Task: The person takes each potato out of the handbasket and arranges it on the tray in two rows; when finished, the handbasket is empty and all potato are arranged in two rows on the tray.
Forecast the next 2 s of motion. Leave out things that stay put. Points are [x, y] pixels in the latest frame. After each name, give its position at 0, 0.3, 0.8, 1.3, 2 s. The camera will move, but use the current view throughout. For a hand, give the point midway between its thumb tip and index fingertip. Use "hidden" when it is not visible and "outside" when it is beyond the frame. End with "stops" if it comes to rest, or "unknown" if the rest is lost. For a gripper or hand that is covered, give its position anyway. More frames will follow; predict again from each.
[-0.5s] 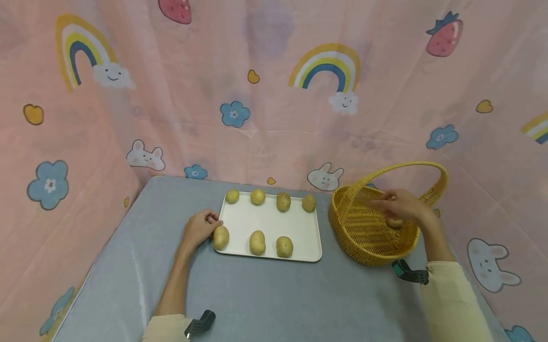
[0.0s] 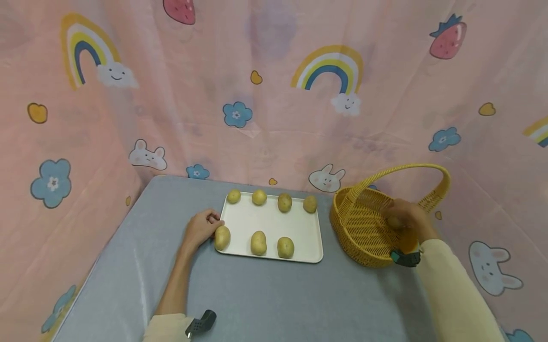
yellow potato: hidden hidden hidden [383, 213] [357, 228]

